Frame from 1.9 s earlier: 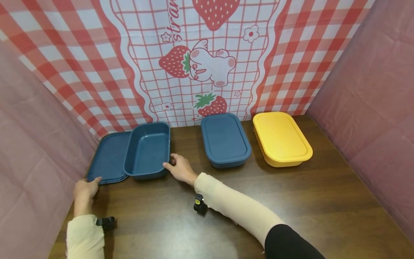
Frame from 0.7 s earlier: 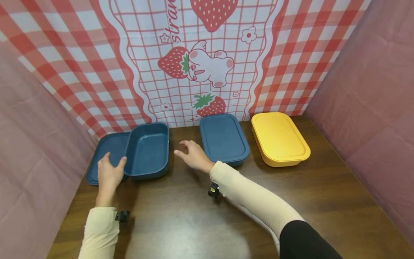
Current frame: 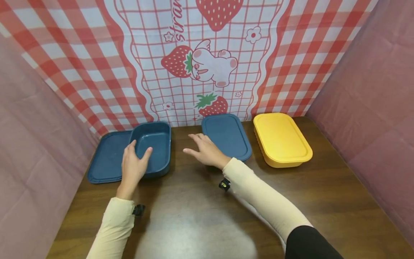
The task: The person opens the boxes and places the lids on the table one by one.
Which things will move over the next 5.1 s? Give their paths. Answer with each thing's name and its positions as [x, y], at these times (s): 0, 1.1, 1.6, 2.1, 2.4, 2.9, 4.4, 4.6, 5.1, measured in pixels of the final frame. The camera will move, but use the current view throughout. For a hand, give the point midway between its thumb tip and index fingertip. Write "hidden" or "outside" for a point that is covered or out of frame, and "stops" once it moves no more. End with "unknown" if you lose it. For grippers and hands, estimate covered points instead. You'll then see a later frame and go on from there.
left hand: [147, 144] [172, 142] [184, 143] [200, 145] [205, 146] [211, 148] [214, 153] stops
right hand: [191, 142] [214, 138] [227, 138] [235, 140] [240, 141] [246, 142] [248, 147] [249, 148] [252, 151]

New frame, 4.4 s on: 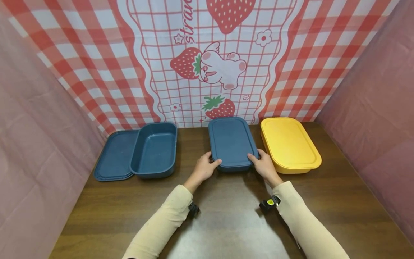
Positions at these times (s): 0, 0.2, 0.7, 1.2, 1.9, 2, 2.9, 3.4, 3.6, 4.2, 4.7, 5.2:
blue plastic lid: [232, 142] [233, 142] [236, 145] [241, 147] stops
blue plastic box: [233, 153] [233, 153] [237, 157] [241, 159] stops
left hand: [219, 155] [220, 155] [222, 157] [226, 160] [227, 162] [227, 162] [232, 160] [244, 166] [248, 169] [252, 175] stops
right hand: [254, 151] [255, 152] [258, 155] [264, 159] [261, 164] [261, 164] [261, 166] stops

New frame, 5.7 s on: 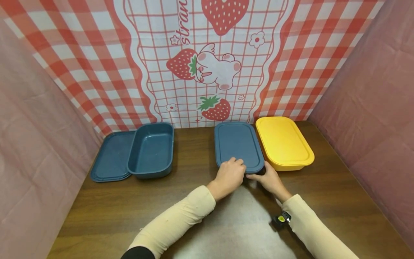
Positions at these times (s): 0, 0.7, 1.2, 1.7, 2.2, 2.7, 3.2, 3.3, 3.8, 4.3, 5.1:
blue plastic lid: [238, 146] [238, 145] [238, 143] [238, 142] [237, 138] [234, 134] [232, 131] [231, 130] [228, 128] [223, 127] [220, 126]
blue plastic box: [239, 157] [239, 157] [239, 156] [240, 156] [240, 155] [241, 154] [240, 152] [240, 152] [239, 150] stops
left hand: [246, 171] [245, 169] [245, 166] [246, 165] [244, 162] [242, 156] [239, 153] [238, 153] [234, 150] [229, 149] [225, 149]
right hand: [255, 167] [258, 166] [260, 164] [261, 162] stops

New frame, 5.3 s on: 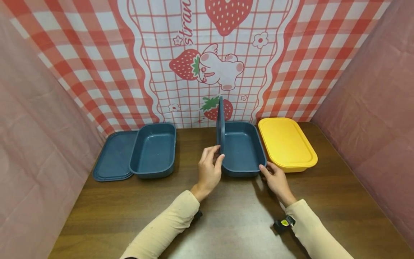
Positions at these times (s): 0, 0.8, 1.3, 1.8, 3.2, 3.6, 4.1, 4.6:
blue plastic lid: [221, 127] [212, 131] [212, 135] [213, 136] [203, 140] [202, 143] [201, 146] [199, 147]
left hand: [226, 150] [218, 150] [217, 151] [217, 152] [204, 155] [202, 160] [201, 165] [200, 166]

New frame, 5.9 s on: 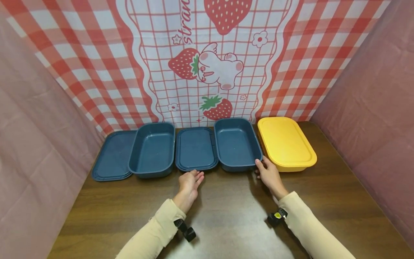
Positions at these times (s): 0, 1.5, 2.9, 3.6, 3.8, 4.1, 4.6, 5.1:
left hand: [201, 169] [208, 164] [220, 155] [237, 149] [243, 150] [250, 151] [262, 157] [272, 163]
right hand: [261, 157] [259, 165] [257, 165] [263, 157] [267, 154] [274, 151] [286, 148] [300, 148]

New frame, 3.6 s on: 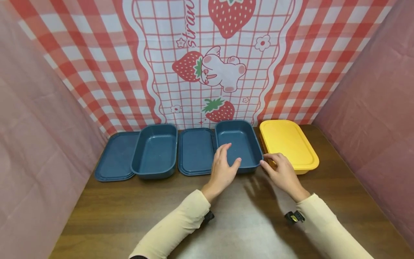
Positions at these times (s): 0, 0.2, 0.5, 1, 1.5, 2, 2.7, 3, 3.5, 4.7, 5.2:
left hand: [239, 150] [245, 151] [252, 153] [264, 159] [274, 165] [278, 167] [277, 165] [278, 163] [278, 163] [276, 166] [273, 167]
right hand: [265, 159] [269, 156] [276, 154] [288, 151] [302, 151] [312, 152] [320, 155] [319, 157] [314, 158] [309, 159] [308, 162]

